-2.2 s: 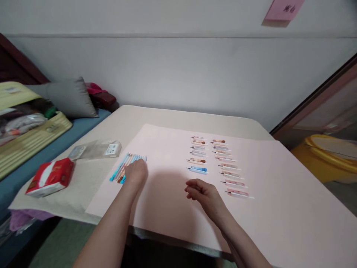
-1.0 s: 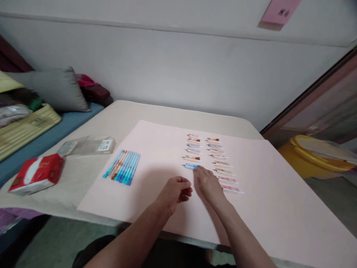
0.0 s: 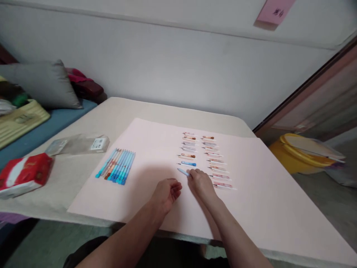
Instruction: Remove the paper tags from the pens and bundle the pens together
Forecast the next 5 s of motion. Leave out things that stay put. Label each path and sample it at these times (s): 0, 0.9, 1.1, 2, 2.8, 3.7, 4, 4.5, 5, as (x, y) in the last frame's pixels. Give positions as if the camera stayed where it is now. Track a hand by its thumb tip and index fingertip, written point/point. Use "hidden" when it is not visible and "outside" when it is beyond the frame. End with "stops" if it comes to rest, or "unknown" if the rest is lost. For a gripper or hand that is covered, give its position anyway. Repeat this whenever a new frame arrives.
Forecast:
light blue pen barrel: (184, 173) (171, 172) (170, 171) (161, 167) (161, 166) (171, 173) (168, 169) (161, 165) (155, 163)
blue pen end piece: (189, 163) (189, 163) (189, 163) (189, 163) (189, 163) (189, 163) (189, 163) (186, 167) (178, 172)
white pen refill: (186, 165) (186, 165) (185, 167) (178, 171) (175, 173) (179, 178) (177, 173) (171, 169) (167, 168)
left hand: (179, 180)/(177, 179) (169, 170)/(170, 170) (169, 169)/(169, 169) (159, 165)/(159, 165) (161, 163)/(160, 164) (171, 170)/(170, 171) (166, 167)/(166, 167) (160, 164)/(159, 164) (156, 161)/(155, 162)
right hand: (192, 176)/(190, 175) (196, 171)/(194, 172) (195, 173)/(193, 172) (193, 177)/(187, 175) (187, 182)/(181, 179) (182, 179)/(181, 181) (194, 167)/(191, 163) (190, 170)/(189, 168) (183, 177)/(181, 176)

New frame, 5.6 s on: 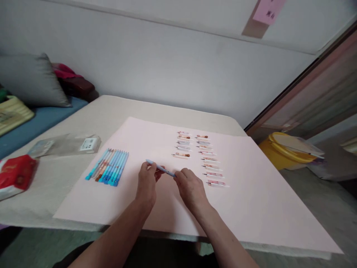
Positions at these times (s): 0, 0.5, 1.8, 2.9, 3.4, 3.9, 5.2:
light blue pen barrel: (156, 165) (157, 165) (158, 164) (157, 164) (157, 164) (157, 164) (155, 158)
blue pen end piece: (171, 174) (172, 173) (170, 176) (169, 176) (169, 176) (169, 175) (154, 181)

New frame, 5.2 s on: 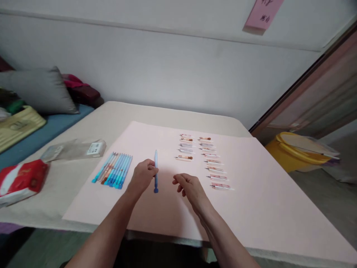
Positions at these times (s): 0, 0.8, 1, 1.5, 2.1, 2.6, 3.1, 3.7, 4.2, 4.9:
light blue pen barrel: (156, 161) (133, 159) (133, 160) (132, 163) stops
blue pen end piece: (156, 183) hidden hidden hidden (125, 181) stops
beige pen barrel: (184, 160) (184, 160) (184, 160) (184, 160) (181, 161) (167, 168) (164, 171) (157, 166) (156, 166) (153, 162)
white pen refill: (183, 159) (183, 159) (183, 159) (183, 159) (183, 159) (183, 159) (183, 159) (176, 161) (172, 170) (169, 170)
left hand: (157, 169)/(156, 167) (126, 168)/(128, 169) (126, 170)/(128, 170) (149, 167)/(144, 171) (167, 172)/(163, 177) (168, 171)/(167, 171) (164, 169)/(164, 168) (157, 165)/(157, 163) (156, 165)/(154, 163) (155, 161)/(152, 160)
right hand: (177, 175)/(173, 182) (177, 177)/(174, 180) (179, 176)/(175, 178) (195, 164)/(193, 166) (188, 164)/(187, 163) (174, 172)/(174, 174) (191, 170)/(189, 167) (186, 168)/(184, 170) (184, 176)/(181, 178) (180, 179)/(176, 183)

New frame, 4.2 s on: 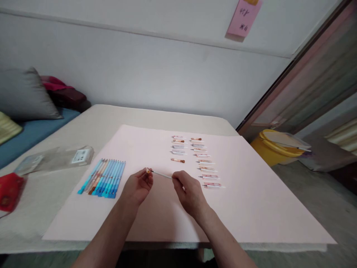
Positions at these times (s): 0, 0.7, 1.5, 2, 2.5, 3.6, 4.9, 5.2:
beige pen barrel: (148, 170) (145, 167) (156, 173) (157, 177) (146, 172) (142, 169) (137, 168) (137, 169)
white pen refill: (163, 175) (159, 175) (165, 181) (165, 180) (155, 175) (150, 172) (144, 170) (146, 170)
brown-tipped pen end piece: (178, 160) (178, 160) (178, 160) (178, 160) (175, 160) (173, 166) (181, 186) (181, 186)
left hand: (148, 170)/(146, 168) (147, 166)/(143, 165) (160, 172)/(159, 172) (157, 174)/(155, 176) (148, 170)/(147, 171) (144, 168)/(143, 169) (139, 167)/(137, 167) (140, 167)/(138, 168)
right hand: (176, 179)/(173, 182) (172, 183)/(168, 187) (170, 182)/(168, 184) (165, 183)/(167, 183) (181, 166)/(179, 160) (178, 168)/(176, 168) (178, 163)/(175, 162) (176, 163)/(173, 164)

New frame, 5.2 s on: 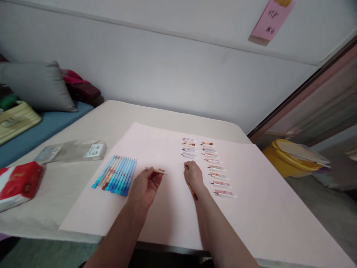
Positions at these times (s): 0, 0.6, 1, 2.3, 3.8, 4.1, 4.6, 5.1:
beige pen barrel: (155, 170) (155, 169) (158, 169) (155, 168) (160, 168) (164, 168) stops
brown-tipped pen end piece: (192, 191) (192, 191) (192, 191) (188, 183) (179, 182) (178, 182) (180, 184) (176, 185)
left hand: (154, 168)/(153, 169) (154, 168)/(153, 167) (156, 168)/(155, 168) (154, 167)/(154, 167) (162, 166)/(160, 169) (167, 168)/(165, 170) (171, 168)/(169, 170) (168, 167)/(168, 169)
right hand: (188, 167)/(184, 167) (191, 165)/(191, 166) (189, 168)/(190, 170) (189, 187)/(188, 184) (187, 188)/(183, 187) (187, 187)/(182, 187) (185, 188)/(182, 191) (180, 189)/(179, 194)

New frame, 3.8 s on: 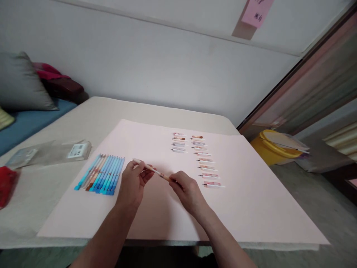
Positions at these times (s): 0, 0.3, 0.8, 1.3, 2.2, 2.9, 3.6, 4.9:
beige pen barrel: (143, 165) (148, 164) (150, 165) (148, 166) (150, 166) stops
left hand: (146, 162)/(144, 165) (150, 163)/(149, 166) (154, 164)/(153, 165) (152, 163)/(152, 165) (153, 165)/(152, 167) (155, 167)/(154, 165) (155, 167)/(152, 167) (157, 166)/(158, 170)
right hand: (173, 182)/(169, 182) (172, 182)/(168, 182) (171, 182)/(168, 186) (165, 184)/(165, 189) (169, 178)/(166, 188) (166, 179)/(165, 183) (166, 178)/(164, 186) (166, 176)/(164, 185)

